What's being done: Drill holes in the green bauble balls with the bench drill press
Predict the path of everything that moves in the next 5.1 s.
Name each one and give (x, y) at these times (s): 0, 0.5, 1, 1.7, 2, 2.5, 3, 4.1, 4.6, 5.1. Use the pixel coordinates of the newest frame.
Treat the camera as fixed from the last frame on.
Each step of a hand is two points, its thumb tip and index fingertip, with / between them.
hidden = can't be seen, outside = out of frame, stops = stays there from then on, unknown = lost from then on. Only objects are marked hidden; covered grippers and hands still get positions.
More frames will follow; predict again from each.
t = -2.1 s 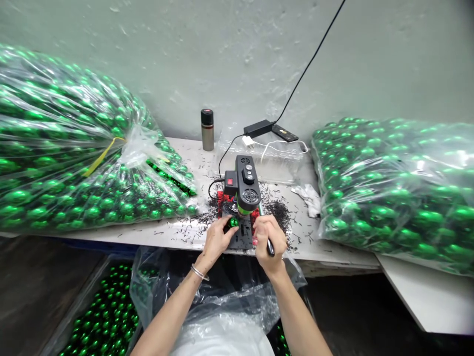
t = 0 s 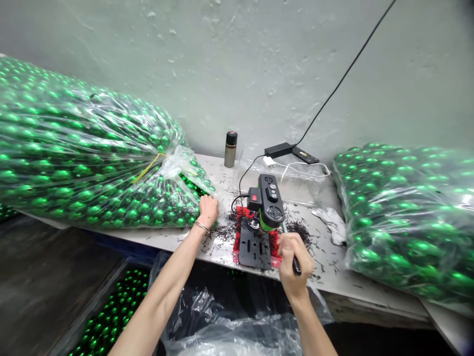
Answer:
black drill press lever handle: (295, 263) (295, 263) (294, 266) (291, 269) (284, 272) (286, 271) (294, 264) stops
shiny green bauble ball: hidden (223, 211) (255, 238) (260, 238) (260, 237) (259, 240) (247, 295) hidden hidden hidden
shiny green bauble ball: hidden hidden hidden hidden hidden hidden hidden (241, 235) (251, 238) (256, 243)
left hand: (225, 200)/(221, 195) (226, 210)/(224, 205) (254, 242)/(252, 232) (259, 246)/(257, 237) (260, 246)/(256, 237) (260, 245)/(256, 236) (228, 228)/(229, 219) (241, 233)/(240, 228) (255, 241)/(251, 234) (258, 247)/(255, 238)
right hand: (286, 242)/(280, 255) (286, 243)/(280, 255) (285, 245)/(279, 260) (283, 249)/(276, 258) (280, 257)/(272, 261) (282, 252)/(275, 261) (285, 245)/(279, 258) stops

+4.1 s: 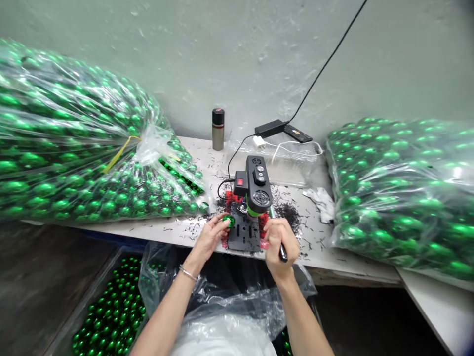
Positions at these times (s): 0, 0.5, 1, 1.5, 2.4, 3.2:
black drill press lever handle: (281, 249) (283, 249) (281, 250) (271, 255) (290, 240) (279, 250)
shiny green bauble ball: (229, 222) (240, 223) (245, 228) (246, 227) (243, 235) hidden
left hand: (229, 220)/(228, 214) (244, 226)/(240, 220) (247, 231)/(244, 222) (248, 230)/(246, 222) (245, 242)/(242, 227) (214, 202)/(212, 193)
right hand: (273, 230)/(266, 244) (273, 228)/(268, 243) (271, 230)/(266, 243) (266, 242)/(259, 246) (277, 219)/(273, 238) (272, 229)/(265, 244)

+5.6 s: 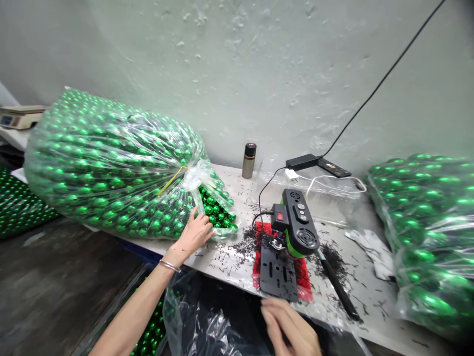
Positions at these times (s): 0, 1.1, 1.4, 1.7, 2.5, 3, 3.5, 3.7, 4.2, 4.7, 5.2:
black drill press lever handle: (339, 290) (339, 290) (339, 290) (339, 290) (339, 290) (339, 290) (345, 296) (346, 299) (320, 311) (316, 309) (344, 303)
shiny green bauble ball: hidden hidden hidden (238, 229) (249, 251) (260, 255) (275, 262) (278, 265) (280, 266) (280, 266) (276, 297)
clear bag of green baubles with yellow tie: (124, 168) (114, 170) (111, 167) (177, 176) stops
left hand: (215, 230)/(209, 230) (217, 241)/(213, 244) (221, 227)/(225, 226) (236, 233)/(239, 230) (248, 246)/(251, 249) (266, 255)/(261, 252) (279, 268)/(274, 257) (280, 270)/(275, 258) (284, 273)/(278, 259) (284, 273)/(278, 259) (286, 314)/(277, 278)
right hand: (270, 320)/(262, 317) (227, 247)/(222, 243) (229, 252)/(225, 246) (243, 294)/(235, 284) (299, 328)/(289, 313) (328, 294)/(364, 273) (323, 270)/(319, 257) (323, 270)/(317, 263) (310, 286)/(302, 291) (309, 287)/(299, 290) (327, 265)/(320, 287)

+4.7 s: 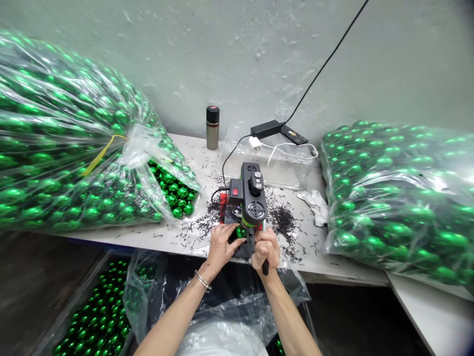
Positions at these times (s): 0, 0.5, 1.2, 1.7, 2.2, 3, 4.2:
black drill press lever handle: (265, 264) (285, 258) (278, 262) (284, 258) (281, 262) hidden (279, 260)
shiny green bauble ball: (241, 231) (235, 259) hidden hidden hidden hidden hidden
shiny green bauble ball: hidden hidden (198, 206) (232, 229) (240, 232) (241, 233) hidden
left hand: (244, 237)/(240, 226) (243, 270)/(237, 243) (204, 211)/(202, 201) (237, 232)/(235, 226) (243, 237)/(242, 225) (243, 237)/(242, 226) (199, 201)/(199, 194)
right hand: (261, 248)/(254, 251) (275, 229)/(268, 248) (271, 235)/(264, 252) (274, 230)/(267, 247) (272, 234)/(264, 249) unknown

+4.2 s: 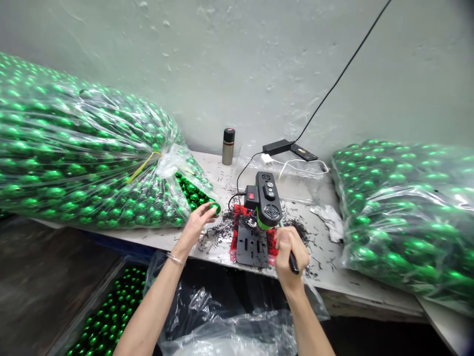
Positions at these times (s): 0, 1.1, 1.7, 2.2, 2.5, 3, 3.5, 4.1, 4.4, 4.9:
black drill press lever handle: (292, 260) (293, 262) (281, 272) (274, 267) (298, 259) (294, 261) (292, 262) (293, 263) (291, 264) (281, 273)
shiny green bauble ball: (215, 209) (256, 237) (256, 236) (254, 238) (252, 240) (230, 298) hidden hidden hidden hidden
shiny green bauble ball: hidden hidden hidden hidden hidden hidden (219, 213) (254, 236) stops
left hand: (217, 208)/(216, 203) (256, 243)/(253, 233) (257, 245)/(254, 236) (258, 245)/(255, 235) (258, 246)/(254, 234) (213, 216)/(215, 208) (223, 215)/(221, 211) (253, 243)/(253, 232) (256, 244)/(255, 234) (256, 246)/(254, 235)
right hand: (284, 236)/(279, 252) (285, 234)/(279, 249) (277, 250)/(270, 257) (274, 252)/(268, 257) (288, 234)/(281, 251) (285, 234)/(280, 251) (284, 236)/(278, 252) (284, 236)/(277, 250) (284, 237)/(277, 251) (277, 251)/(268, 256)

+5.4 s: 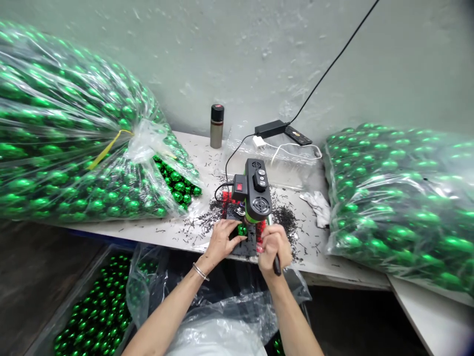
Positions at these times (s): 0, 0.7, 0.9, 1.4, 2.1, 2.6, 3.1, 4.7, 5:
black drill press lever handle: (276, 263) (281, 259) (280, 259) (279, 259) (278, 259) (282, 255) (285, 242) stops
shiny green bauble ball: (242, 229) (214, 276) hidden hidden hidden hidden hidden hidden hidden
shiny green bauble ball: hidden hidden hidden (209, 207) (225, 225) (224, 232) (241, 251) hidden hidden
left hand: (245, 235)/(242, 224) (205, 205)/(208, 200) (200, 191)/(203, 192) (206, 207)/(208, 200) (219, 223)/(222, 222) (218, 231)/(229, 231) (235, 243)/(244, 249) (204, 199)/(205, 194) (203, 197)/(208, 196)
right hand: (272, 237)/(263, 248) (274, 231)/(267, 247) (274, 232)/(267, 248) (272, 233)/(265, 247) (271, 233)/(264, 248) (269, 231)/(267, 231) (251, 262)/(255, 248) unknown

